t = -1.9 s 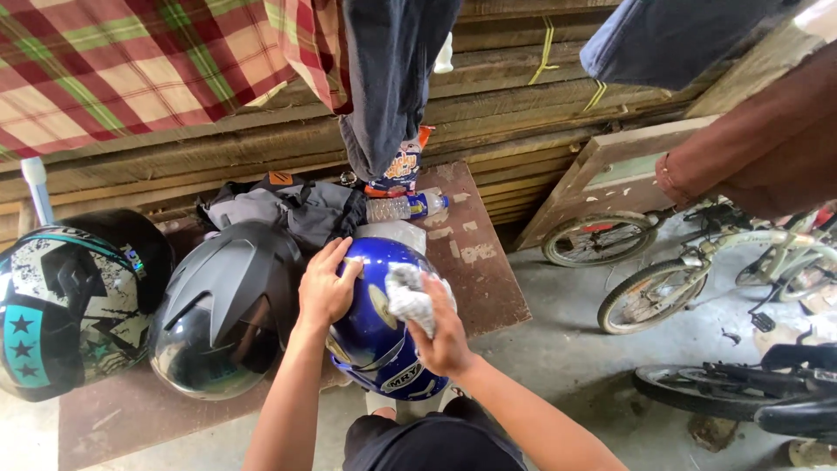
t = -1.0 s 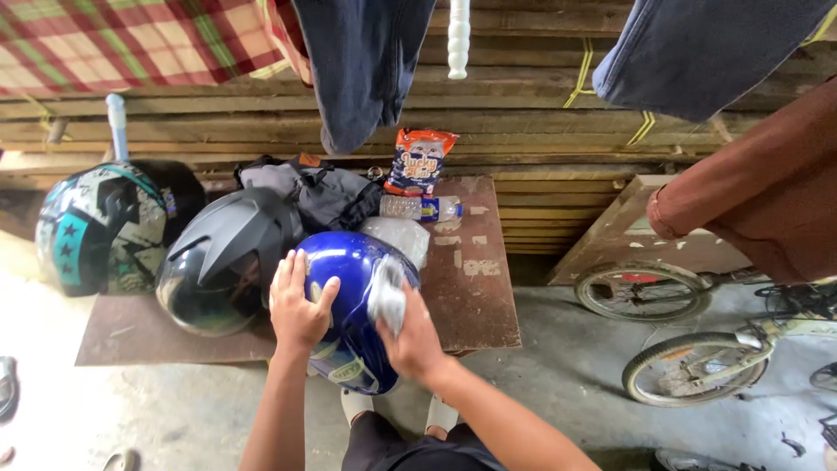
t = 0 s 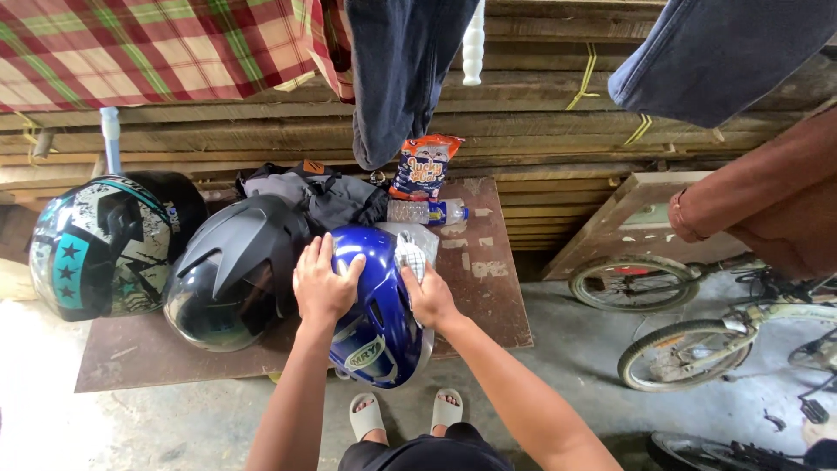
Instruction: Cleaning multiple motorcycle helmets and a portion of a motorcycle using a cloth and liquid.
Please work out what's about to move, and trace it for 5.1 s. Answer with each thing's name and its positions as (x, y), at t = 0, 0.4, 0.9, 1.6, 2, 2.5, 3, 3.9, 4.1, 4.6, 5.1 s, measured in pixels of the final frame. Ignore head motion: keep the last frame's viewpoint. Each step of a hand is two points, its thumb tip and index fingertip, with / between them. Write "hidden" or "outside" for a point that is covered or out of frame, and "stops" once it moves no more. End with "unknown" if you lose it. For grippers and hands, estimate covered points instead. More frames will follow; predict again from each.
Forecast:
white checkered cloth: (412, 256) (415, 321) (408, 274) (422, 320) (435, 276) (426, 273) (419, 279) (416, 292) (411, 330) (414, 322) (418, 353)
left hand: (362, 259)/(327, 234) (365, 254)/(331, 229) (364, 251)/(329, 227) (380, 252)/(349, 224) (383, 263)/(353, 230) (380, 263)/(351, 229) (380, 262)/(350, 228) (390, 253)/(355, 223) stops
right hand: (405, 270)/(408, 257) (408, 348)/(415, 311) (403, 295)/(410, 267) (415, 342)/(425, 308) (427, 287)/(428, 277) (416, 288)/(420, 272) (409, 300)/(416, 277) (407, 316)/(430, 279) (404, 357)/(410, 322) (409, 350)/(410, 318) (416, 379)/(413, 346)

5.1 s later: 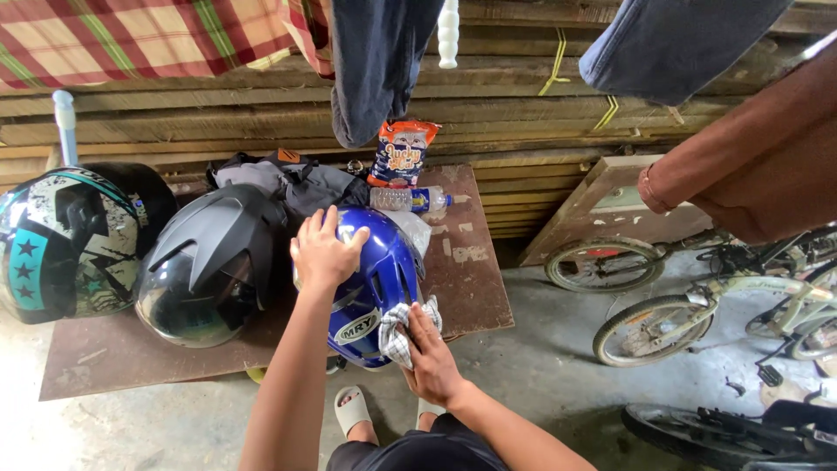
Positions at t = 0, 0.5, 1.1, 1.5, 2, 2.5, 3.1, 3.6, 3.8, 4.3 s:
blue motorcycle helmet: (364, 288) (349, 296) (338, 302) (343, 315) (357, 310) (353, 307) stops
white checkered cloth: (403, 330) (407, 266) (390, 268) (413, 265) (434, 274) (420, 276) (423, 284) (427, 287) (415, 275) (390, 274)
left hand: (365, 232)/(331, 206) (344, 250)/(316, 219) (336, 265)/(309, 231) (360, 287)/(346, 242) (381, 277)/(371, 236) (368, 260)/(355, 228) (350, 255)/(340, 227) (344, 257)/(330, 229) (341, 259)/(329, 231) (359, 263)/(360, 235)
right hand: (402, 355)/(397, 323) (398, 280)/(402, 258) (380, 283)/(393, 250) (403, 273)/(405, 264) (422, 282)/(419, 273) (411, 287)/(415, 276) (412, 292)/(411, 280) (419, 292)/(408, 287) (407, 285)/(410, 265) (364, 302)/(370, 264)

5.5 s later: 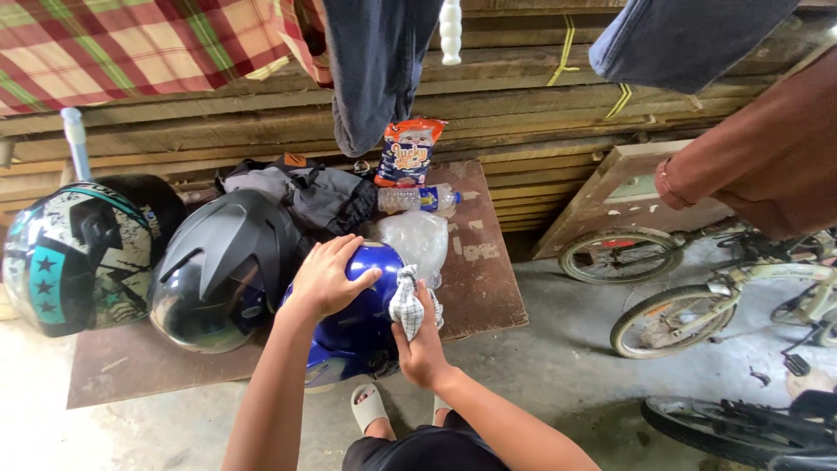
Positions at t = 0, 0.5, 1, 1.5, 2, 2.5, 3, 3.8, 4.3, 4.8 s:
blue motorcycle helmet: (351, 314) (349, 323) (335, 340) (328, 337) (326, 338) (330, 342) (338, 333) (340, 331) (340, 328) (340, 323)
white checkered cloth: (411, 304) (403, 272) (395, 311) (371, 298) (384, 309) (366, 272) (363, 323) (380, 306) (338, 274) (353, 251)
left hand: (376, 274)/(357, 238) (375, 298)/(358, 254) (358, 343)/(354, 287) (332, 327)/(298, 300) (335, 330)/(313, 298) (322, 349)/(293, 319) (334, 340)/(299, 315) (316, 313)/(284, 299) (307, 297)/(278, 290) (303, 299)/(273, 299)
right hand: (397, 325)/(419, 287) (399, 286)/(399, 268) (374, 333)/(397, 292) (350, 323)/(369, 280) (359, 335)/(387, 292) (363, 284)/(358, 282) (359, 349)/(361, 311) (379, 329)/(386, 289) (341, 288)/(333, 266) (349, 267)/(343, 257)

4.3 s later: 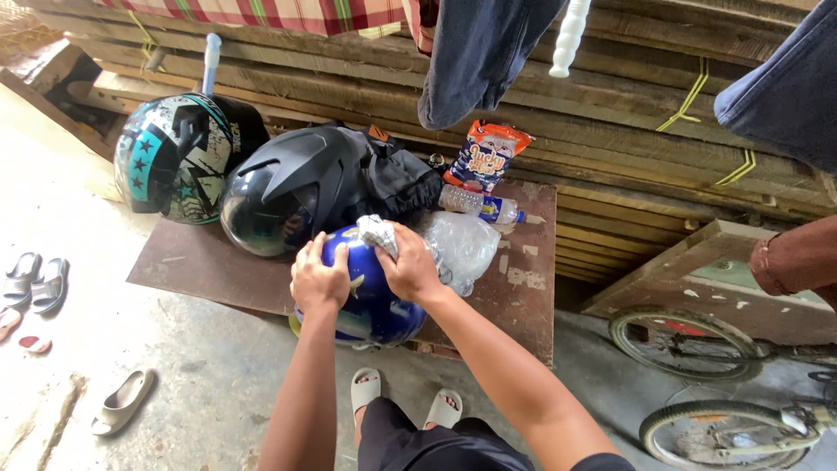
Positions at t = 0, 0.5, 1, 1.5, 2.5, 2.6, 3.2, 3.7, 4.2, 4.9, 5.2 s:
blue motorcycle helmet: (364, 287) (365, 282) (370, 279) (390, 270) (389, 271) (390, 270) (384, 269) stops
white checkered cloth: (378, 234) (399, 218) (443, 252) (466, 249) (439, 228) (430, 239) (413, 239) (421, 233) (405, 257) (415, 258) (417, 240)
left hand: (344, 247)/(322, 233) (340, 248)/(316, 239) (339, 244)/(312, 238) (370, 239)/(339, 223) (370, 240)/(344, 223) stops
right hand: (376, 247)/(376, 225) (390, 231)/(388, 221) (437, 257)/(433, 251) (456, 254)/(454, 248) (432, 239)/(432, 224) (422, 254)/(433, 230) (401, 263)/(425, 220) (412, 243)/(426, 221) (400, 287)/(392, 260) (405, 286)/(405, 261) (408, 259)/(417, 236)

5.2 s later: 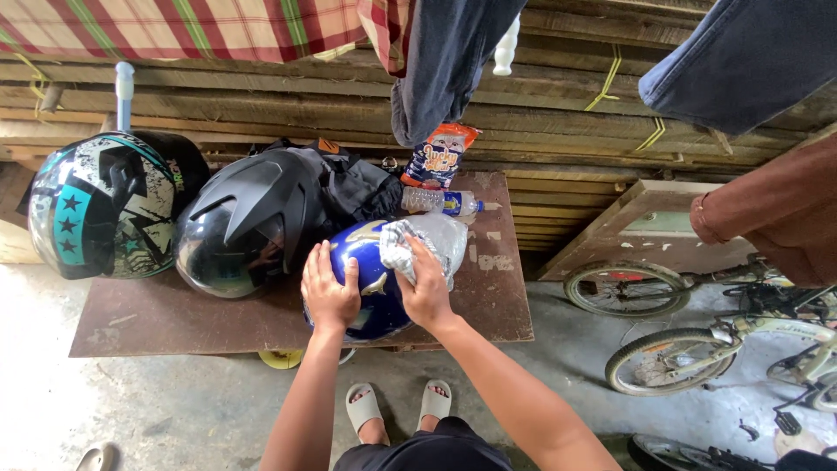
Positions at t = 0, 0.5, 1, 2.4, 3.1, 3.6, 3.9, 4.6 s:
white checkered cloth: (402, 249) (397, 257) (400, 273) (407, 254) stops
right hand: (396, 270)/(401, 244) (398, 289)/(389, 261) (407, 308)/(390, 280) (390, 278)/(417, 234) (391, 276)/(411, 238) (391, 275)/(407, 240) (390, 272)/(417, 231) (389, 278)/(408, 239)

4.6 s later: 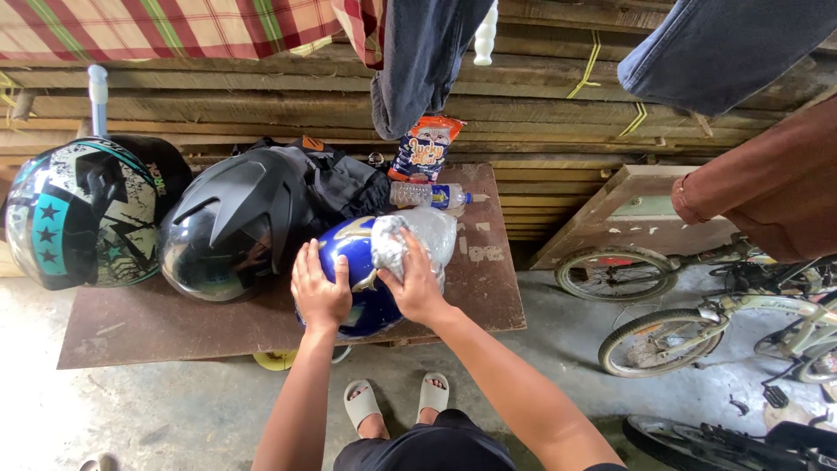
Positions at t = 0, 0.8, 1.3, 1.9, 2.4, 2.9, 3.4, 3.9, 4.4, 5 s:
blue motorcycle helmet: (358, 276) (361, 280) (367, 279) (364, 280) (356, 289) (362, 301) (365, 310) (362, 306) stops
white checkered cloth: (391, 246) (366, 241) (352, 237) (392, 218) (378, 248) (390, 241) (346, 262) (352, 257) (352, 261) (341, 252)
left hand: (343, 258)/(312, 240) (343, 263)/(315, 242) (338, 262)/(317, 244) (344, 265)/(319, 245) (342, 289)/(314, 264) (345, 325)/(316, 293) (352, 335)/(321, 302) (353, 332)/(322, 299) (350, 327)/(320, 295) (350, 326)/(320, 293)
right hand: (378, 274)/(396, 234) (365, 275)/(365, 243) (346, 265)/(341, 237) (387, 226)/(392, 225) (384, 271)/(382, 248) (390, 252)/(388, 248) (342, 286)/(353, 257) (344, 281)/(347, 258) (343, 277)/(349, 263) (337, 274)/(343, 255)

